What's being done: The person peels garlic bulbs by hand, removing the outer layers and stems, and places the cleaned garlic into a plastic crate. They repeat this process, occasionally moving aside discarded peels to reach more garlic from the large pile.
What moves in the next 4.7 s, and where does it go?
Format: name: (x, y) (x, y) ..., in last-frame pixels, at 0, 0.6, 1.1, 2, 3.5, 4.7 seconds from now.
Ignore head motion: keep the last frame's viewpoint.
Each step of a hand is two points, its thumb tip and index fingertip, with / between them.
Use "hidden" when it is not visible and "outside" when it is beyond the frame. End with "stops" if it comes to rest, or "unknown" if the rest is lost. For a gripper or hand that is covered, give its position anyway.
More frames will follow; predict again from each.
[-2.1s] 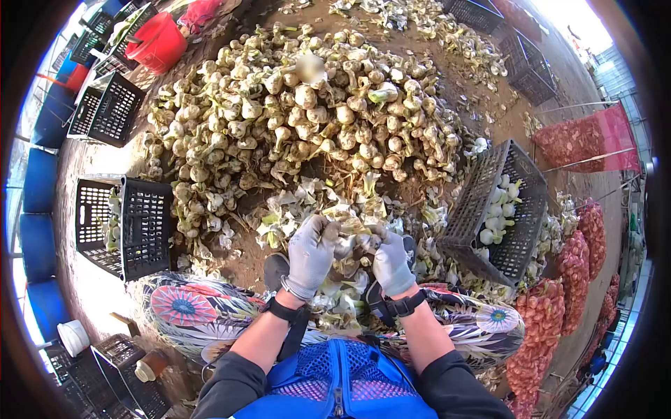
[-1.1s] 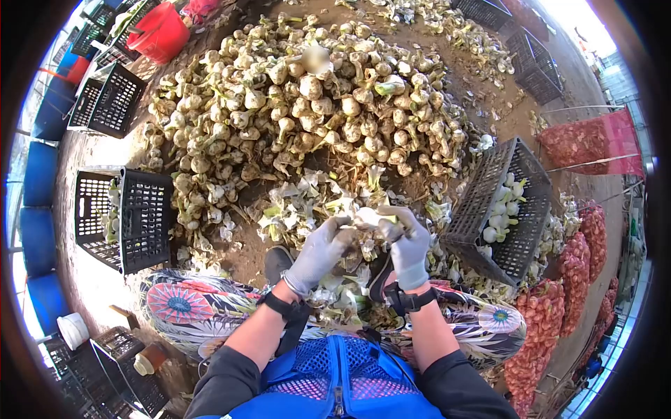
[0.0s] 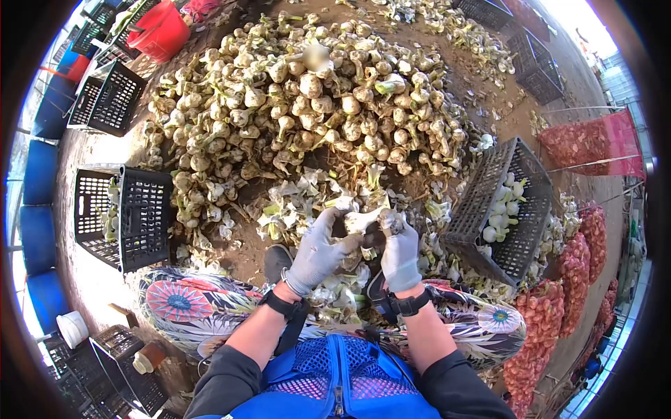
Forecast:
garlic bulb with pale stem: (358, 221) (352, 223) (354, 230) (353, 245) (318, 228) hidden
left hand: (361, 237)/(349, 214) (350, 228)/(350, 215) (340, 224)/(353, 220) (342, 225)/(355, 228) (338, 232)/(333, 217) (341, 208)/(338, 197)
right hand: (381, 218)/(373, 214) (379, 221)/(375, 217) (373, 222)/(369, 211) (374, 238)/(368, 226) (357, 216)/(340, 216) (346, 231)/(347, 200)

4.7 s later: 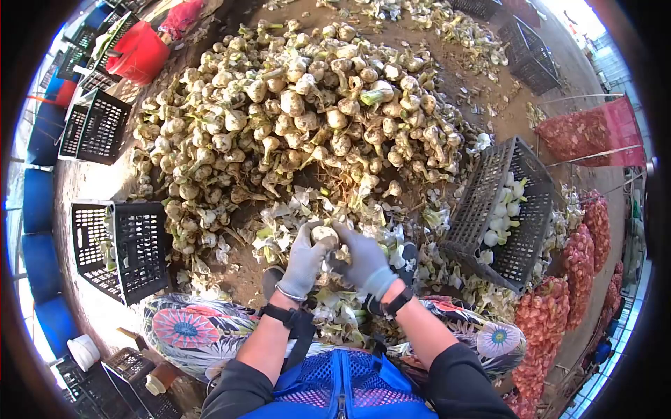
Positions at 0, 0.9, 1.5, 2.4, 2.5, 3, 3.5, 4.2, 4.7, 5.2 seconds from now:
large garlic bulb with long green stem: (325, 237) (337, 259) (338, 255) (344, 273) (342, 262) (351, 265) (344, 258) (334, 258) (344, 297) (355, 265)
left hand: (330, 237)/(328, 223) (341, 278)/(339, 244) (322, 253)/(328, 241) (333, 274)/(350, 257) (329, 263)/(337, 245) (324, 253)/(326, 254) (358, 277)/(341, 242) (349, 269)/(337, 250) (336, 265)/(358, 290) (320, 251)/(331, 245)
right hand: (339, 257)/(337, 226) (364, 263)/(355, 244) (355, 256)/(352, 246) (376, 260)/(371, 238) (379, 259)/(372, 256) (378, 250)/(375, 246) (381, 252)/(380, 235) (363, 253)/(360, 242) (372, 260)/(358, 247) (390, 249)/(380, 246)

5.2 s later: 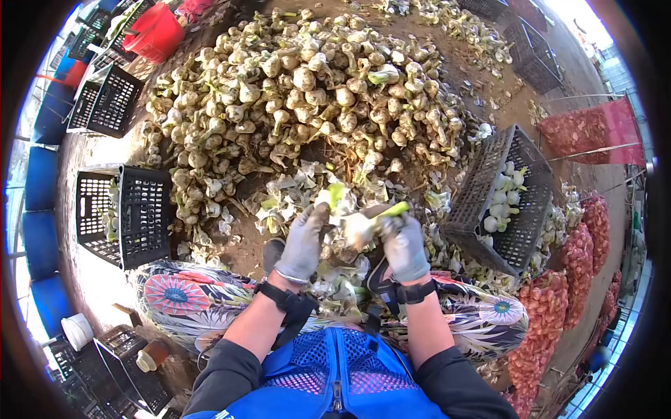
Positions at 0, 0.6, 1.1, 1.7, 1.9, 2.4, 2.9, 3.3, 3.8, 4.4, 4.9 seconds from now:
small garlic bulb: (395, 166) (395, 166) (395, 166) (361, 193) (348, 188) (345, 210) (344, 209) (343, 212) (350, 228) (373, 206) (342, 217)
left hand: (325, 207)/(336, 204) (361, 245)/(348, 240) (347, 221)/(350, 217) (362, 211)/(345, 191) (347, 203)/(336, 185) (339, 210)/(346, 200) (349, 219)/(338, 194) (325, 205)/(342, 206) (339, 216)/(354, 223) (365, 244)/(343, 237) (345, 223)/(349, 233)
right hand: (393, 212)/(383, 209) (397, 207)/(389, 209) (418, 172)/(416, 165) (369, 186)/(361, 181) (360, 184)/(352, 182) (364, 210)/(361, 200) (366, 213)/(358, 195) (368, 225)/(354, 203) (375, 218)/(369, 207) (390, 203)/(389, 198) (358, 215)/(358, 202)

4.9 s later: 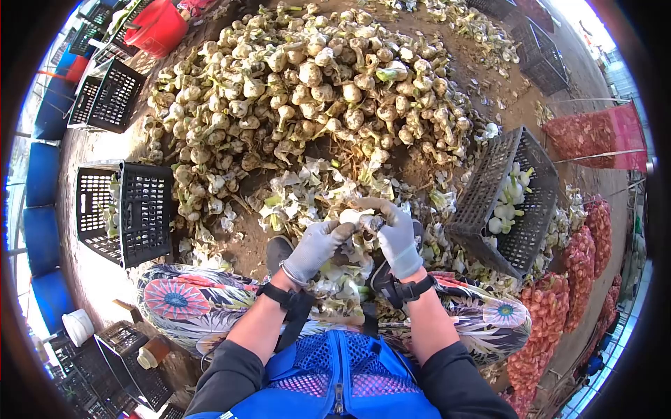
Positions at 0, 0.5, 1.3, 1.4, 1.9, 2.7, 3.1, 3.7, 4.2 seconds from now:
small garlic bulb: (350, 219) (351, 222) (332, 225) (330, 221) (320, 224) (320, 225) (116, 160) hidden hidden
garlic bulb with yellow-green stem: (380, 157) (380, 157) (380, 157) (380, 157) (380, 157) (380, 157) (380, 156) (333, 194) (336, 205)
left hand: (352, 224)/(355, 234) (336, 217)/(327, 220) (306, 202)/(312, 202) (313, 209)/(318, 205) (325, 229)/(329, 213) (332, 237)/(319, 217) (159, 168)/(179, 151) (339, 204)/(324, 175) (343, 213)/(334, 197)
right hand: (365, 216)/(365, 203) (370, 214)/(367, 210) (359, 218)/(359, 213) (356, 219)/(356, 210) (351, 221)/(352, 213) (348, 215)/(345, 207) (381, 159)/(389, 145) (346, 187)/(343, 185) (358, 191)/(354, 185)

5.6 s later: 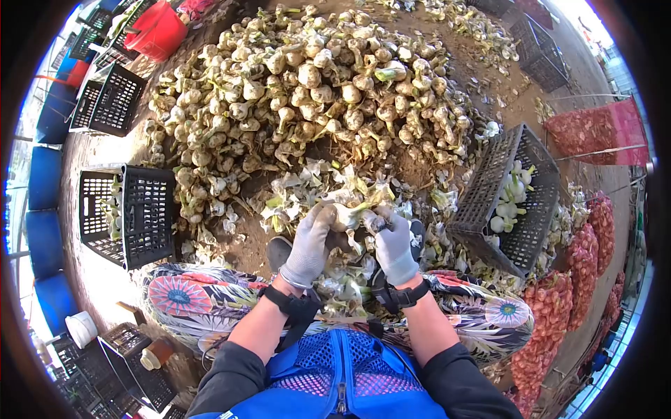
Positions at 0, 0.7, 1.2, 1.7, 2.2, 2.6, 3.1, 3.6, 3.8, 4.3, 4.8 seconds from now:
garlic bulb with yellow-green stem: (343, 218) (351, 245) (363, 209) (348, 213) (367, 207) (346, 224) (357, 217) (143, 169) (104, 151) hidden hidden
garlic bulb with short green stem: hidden hidden hidden hidden hidden hidden hidden hidden hidden (343, 185) (326, 198)
left hand: (332, 211)/(341, 206) (341, 220)/(367, 236) (327, 216)/(332, 217) (330, 219)/(332, 220) (336, 238)/(332, 230) (343, 228)/(346, 217) (351, 234)/(343, 227) (135, 183)/(150, 159) (168, 165)/(186, 154) (324, 191)/(325, 184) (338, 208)/(320, 187)
right hand: (369, 214)/(362, 211) (370, 226)/(369, 193) (384, 216)/(381, 205) (379, 238)/(362, 216) (387, 211)/(387, 199) (367, 224)/(366, 215) (383, 214)/(371, 210) (355, 177)/(350, 162) (381, 146)/(379, 129) (349, 193)/(345, 173) (340, 191)/(338, 191)

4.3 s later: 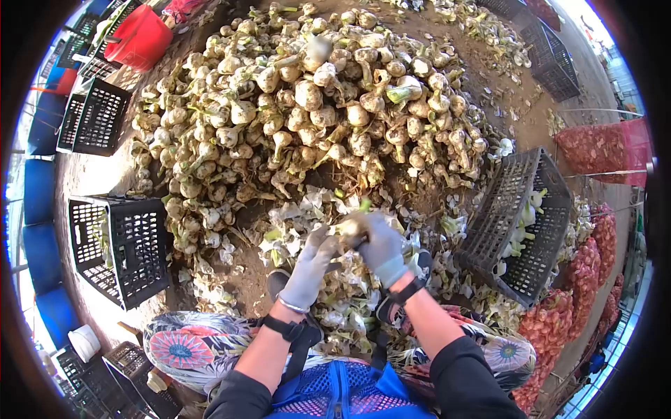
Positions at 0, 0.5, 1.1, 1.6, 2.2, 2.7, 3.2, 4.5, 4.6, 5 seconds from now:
garlic bulb with short green stem: (349, 230) (331, 255) (329, 274) (344, 288) (345, 286) (349, 281) (358, 288) (342, 362) (350, 361) (338, 349)
left hand: (328, 243)/(329, 229) (345, 272)/(324, 242) (309, 266)/(336, 265) (333, 273)/(350, 271) (339, 273)/(339, 273) (356, 283)/(348, 274) (361, 318)/(345, 280) (324, 374)/(350, 362) (335, 377)/(351, 360) (315, 361)/(343, 346)
right hand: (355, 238)/(352, 217) (347, 246)/(345, 243) (357, 272)/(350, 262) (368, 295)/(361, 269) (357, 283)/(354, 268) (377, 273)/(367, 266) (383, 283)/(381, 270) (374, 358)/(371, 345) (378, 355)/(375, 340) (369, 344)/(368, 328)

